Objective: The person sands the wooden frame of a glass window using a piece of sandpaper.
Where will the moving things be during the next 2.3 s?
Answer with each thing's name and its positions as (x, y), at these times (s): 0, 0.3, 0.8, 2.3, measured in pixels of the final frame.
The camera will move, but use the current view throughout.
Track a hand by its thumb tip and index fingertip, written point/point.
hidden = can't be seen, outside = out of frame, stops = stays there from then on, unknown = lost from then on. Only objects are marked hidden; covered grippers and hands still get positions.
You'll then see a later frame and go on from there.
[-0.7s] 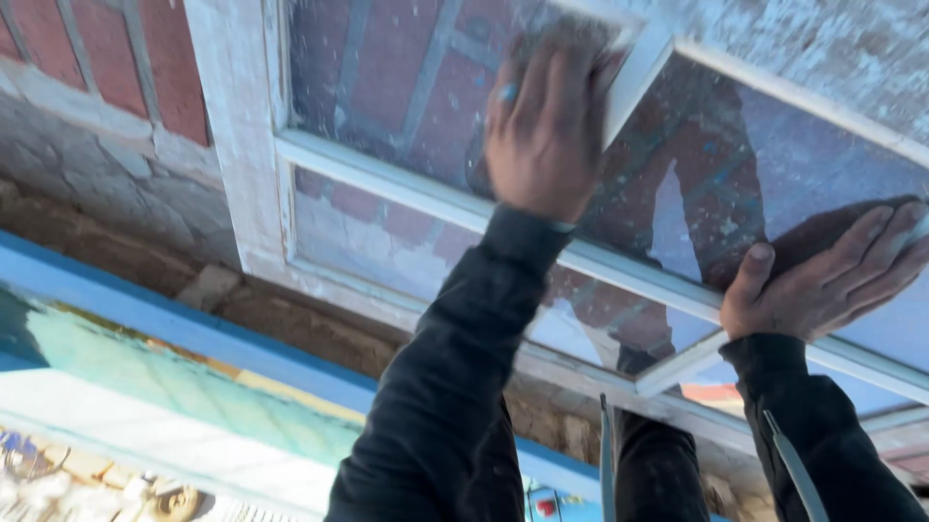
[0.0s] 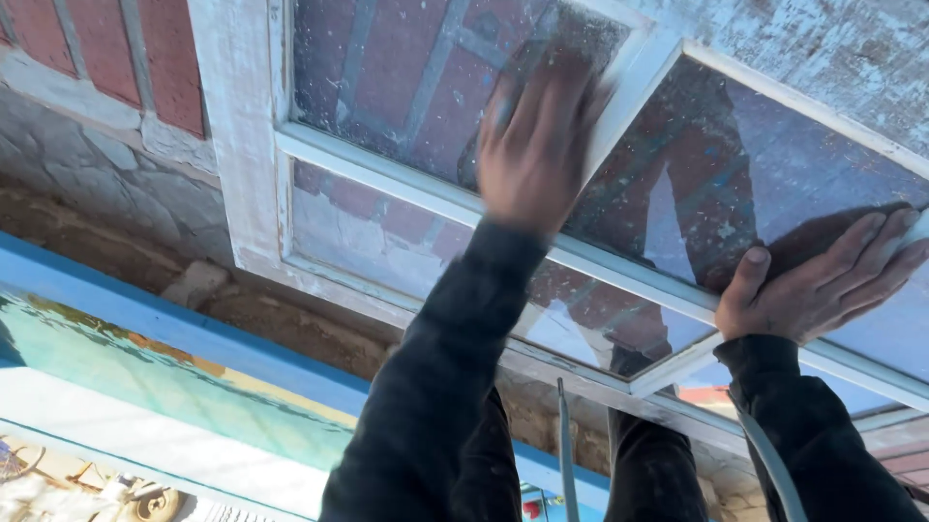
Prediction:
piece of gray sandpaper: (578, 41) (581, 47) (506, 183) hidden
left hand: (595, 105)/(581, 88) (614, 83)/(593, 84) (547, 185)/(536, 181) (575, 140)/(558, 113)
right hand: (757, 256)/(871, 223) (758, 262)/(871, 230) (755, 255)/(866, 219) (753, 263)/(863, 241)

